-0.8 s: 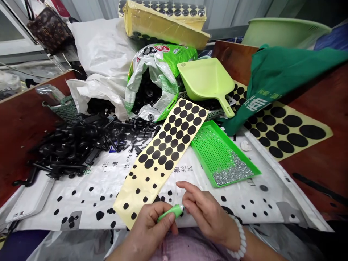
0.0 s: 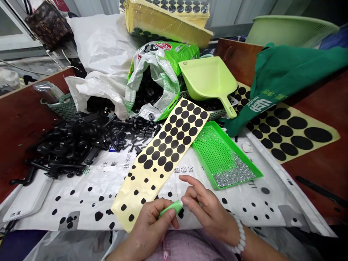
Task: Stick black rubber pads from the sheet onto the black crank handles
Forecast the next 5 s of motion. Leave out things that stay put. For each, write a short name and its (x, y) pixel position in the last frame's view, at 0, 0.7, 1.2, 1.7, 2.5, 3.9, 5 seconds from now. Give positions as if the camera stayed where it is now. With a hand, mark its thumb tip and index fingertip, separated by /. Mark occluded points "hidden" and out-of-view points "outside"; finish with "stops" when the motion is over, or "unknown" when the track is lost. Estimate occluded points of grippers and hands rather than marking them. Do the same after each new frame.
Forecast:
small green tube: (173, 208) (251, 154) hidden hidden hidden hidden hidden
yellow sheet of black pads: (162, 157) (162, 157) (162, 157) (164, 155) (175, 175) (174, 180) (177, 165)
black rubber ring pad: (142, 159) (142, 159) (142, 159) (142, 159) (142, 159) (163, 192) hidden
left hand: (175, 207)/(176, 223) (165, 204)/(169, 188) (130, 185)/(136, 178) (137, 167)/(134, 161) (171, 191)/(170, 176) (162, 174)/(164, 182) (124, 130)/(121, 127)
right hand: (186, 198)/(180, 177) (247, 142)/(251, 126) (189, 163)/(191, 165) (185, 176)/(187, 182) (168, 169)/(170, 173) (173, 193)/(167, 199) unknown

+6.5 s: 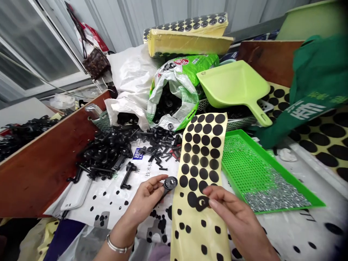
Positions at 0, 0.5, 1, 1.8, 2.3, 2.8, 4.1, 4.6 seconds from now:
black crank handle: (165, 188) (177, 198) stops
black rubber ring pad: (202, 203) (189, 197) (187, 194) (186, 194) (185, 193) stops
left hand: (165, 185)/(168, 176) (181, 199)/(181, 184) (181, 201)/(181, 184) (179, 197)/(181, 184) (180, 197)/(181, 186) (180, 197)/(181, 186) (176, 189)/(179, 187) (174, 190)/(179, 186)
right hand: (208, 198)/(210, 206) (196, 192)/(195, 196) (193, 189)/(193, 194) (192, 190)/(193, 196) (190, 190)/(191, 195) (190, 190)/(190, 195) (190, 190)/(190, 195) (194, 200)/(192, 203)

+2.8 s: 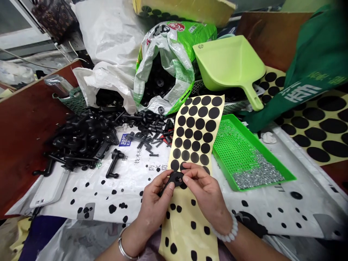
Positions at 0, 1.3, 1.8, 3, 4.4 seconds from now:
left hand: (173, 182)/(173, 172) (169, 175)/(171, 172) (167, 176)/(171, 171) (168, 179)/(173, 173) (170, 187)/(170, 173)
right hand: (184, 175)/(184, 179) (184, 175)/(184, 180) (189, 186)/(187, 189) (182, 175)/(183, 180) (178, 174)/(175, 176)

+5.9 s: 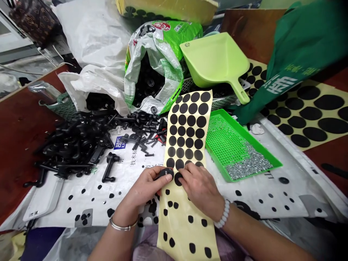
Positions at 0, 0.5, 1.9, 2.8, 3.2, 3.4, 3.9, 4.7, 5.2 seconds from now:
black crank handle: (164, 174) (163, 173) hidden (123, 175) stops
black crank handle: (109, 167) (109, 167) (147, 168) (159, 184) (158, 183) (158, 183) (159, 181) (159, 179) (159, 182)
black rubber ring pad: (178, 179) (178, 181) (176, 178) (166, 177) (166, 177) (166, 176) (165, 174) (165, 174) (165, 177)
left hand: (175, 175)/(176, 173) (174, 172)/(175, 175) (152, 171)/(150, 161) (168, 191)/(167, 165) (167, 187)/(166, 165) (166, 182)/(165, 165) (166, 181)/(166, 165) (165, 177)/(166, 165) (164, 182)/(167, 168)
right hand: (182, 176)/(181, 178) (187, 180)/(183, 189) (184, 172)/(183, 178) (173, 170)/(172, 177) (172, 171)/(173, 177) (172, 171)/(172, 175) (172, 170)/(172, 175) (173, 169)/(172, 173) (167, 172)/(167, 173)

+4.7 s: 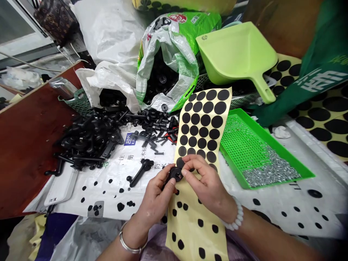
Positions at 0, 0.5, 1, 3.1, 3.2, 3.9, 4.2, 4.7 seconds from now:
black crank handle: (170, 179) (170, 182) (147, 174) (139, 170) stops
black crank handle: hidden hidden hidden hidden hidden (199, 174) (213, 196) (183, 189)
black rubber ring pad: (176, 174) (176, 178) (151, 170) hidden hidden hidden hidden hidden
black rubber ring pad: hidden hidden (203, 168) hidden (209, 183) (211, 149) (212, 158) (205, 170)
left hand: (176, 177)/(176, 165) (176, 182)/(178, 168) (153, 175)/(148, 162) (140, 141)/(143, 134) (144, 139)/(145, 135) (201, 178)/(202, 176) (184, 186)/(182, 175) (190, 184)/(188, 174)
right hand: (184, 170)/(184, 174) (179, 172)/(179, 173) (213, 178)/(208, 180) unknown

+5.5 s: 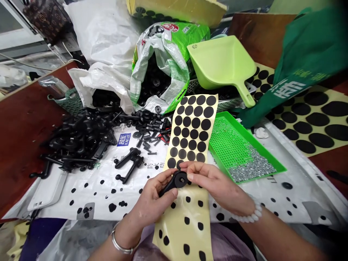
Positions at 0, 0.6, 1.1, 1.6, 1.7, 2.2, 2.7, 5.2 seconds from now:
black crank handle: (172, 184) (173, 184) (173, 183) (174, 182) (174, 182) (173, 182) (159, 176) (135, 170)
black rubber ring pad: (181, 179) (181, 179) (180, 179) (180, 178) (180, 178) (180, 179) (167, 173) hidden
left hand: (179, 189)/(179, 169) (179, 186)/(179, 171) (177, 186)/(179, 171) (179, 177)/(179, 172) (179, 177)/(179, 171) (178, 178)/(179, 172) (163, 173)/(163, 166) (113, 140)/(108, 140)
right hand: (186, 172)/(190, 182) (186, 173)/(190, 181) (186, 173)/(190, 179) (185, 174)/(189, 179) (187, 173)/(188, 179) (188, 173)/(190, 163) (182, 184)/(176, 174) unknown

